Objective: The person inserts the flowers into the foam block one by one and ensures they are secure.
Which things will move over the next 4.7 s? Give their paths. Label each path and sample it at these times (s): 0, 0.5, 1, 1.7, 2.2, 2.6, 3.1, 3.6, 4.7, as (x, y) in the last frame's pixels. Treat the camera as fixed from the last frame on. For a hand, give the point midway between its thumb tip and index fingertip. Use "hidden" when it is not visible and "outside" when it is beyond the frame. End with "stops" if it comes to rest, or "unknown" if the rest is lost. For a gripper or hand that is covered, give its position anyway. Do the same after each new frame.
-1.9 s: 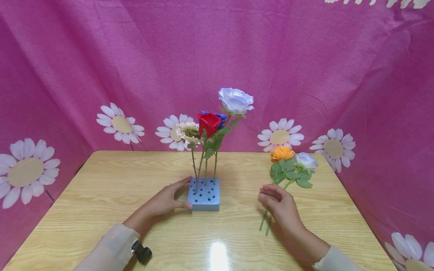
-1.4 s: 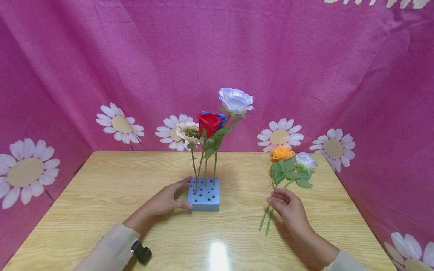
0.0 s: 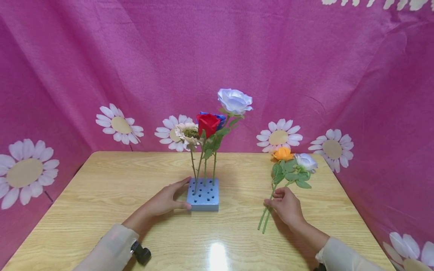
orange artificial rose: (276, 179) (276, 179) (275, 179) (274, 178) (271, 178) (273, 176) (276, 173) (277, 171) (270, 167)
right hand: (270, 194) (269, 196) (268, 196) (270, 196) (270, 195) (271, 193) (274, 189) (267, 182) (260, 184)

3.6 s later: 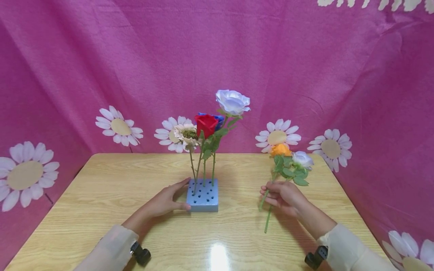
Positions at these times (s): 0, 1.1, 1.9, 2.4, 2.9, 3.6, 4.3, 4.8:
orange artificial rose: (275, 171) (269, 167) (264, 160) (262, 157) (261, 157) (253, 153) (238, 149) (229, 144)
right hand: (266, 182) (259, 184) (253, 184) (250, 185) (246, 185) (238, 186) (226, 183) (218, 178)

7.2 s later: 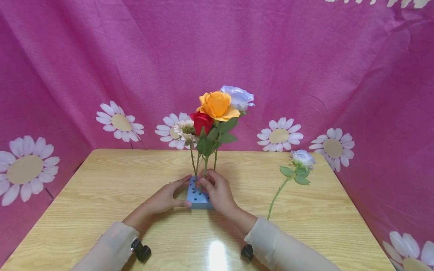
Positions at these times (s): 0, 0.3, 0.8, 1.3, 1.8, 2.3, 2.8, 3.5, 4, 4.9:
right hand: (202, 178) (203, 178) (203, 177) (206, 175) (218, 173) (230, 174) (246, 177) (270, 185) (275, 193) (270, 199)

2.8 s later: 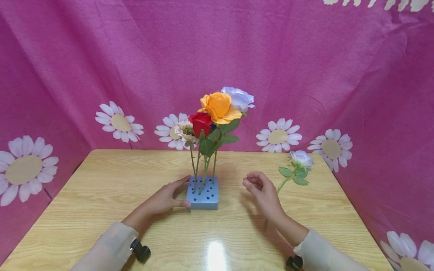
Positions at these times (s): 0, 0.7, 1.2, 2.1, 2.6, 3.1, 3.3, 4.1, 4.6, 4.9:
pale lavender artificial rose: (285, 180) (285, 180) (285, 180) (284, 182) (282, 180) (280, 177) (281, 178) (273, 180) (267, 180) (264, 179)
right hand: (246, 177) (269, 185) (274, 193) (270, 199) (273, 199) (275, 198) (274, 197) (265, 200) (262, 199) (259, 200)

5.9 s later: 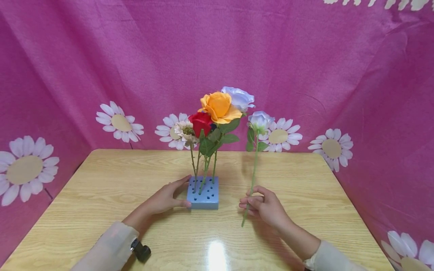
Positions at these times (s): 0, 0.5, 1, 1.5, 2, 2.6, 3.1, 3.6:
pale lavender artificial rose: (256, 158) (267, 148) (259, 140) (238, 138) (228, 139) (223, 141) stops
right hand: (248, 194) (247, 189) (239, 184) (225, 179) (219, 178) (217, 181) stops

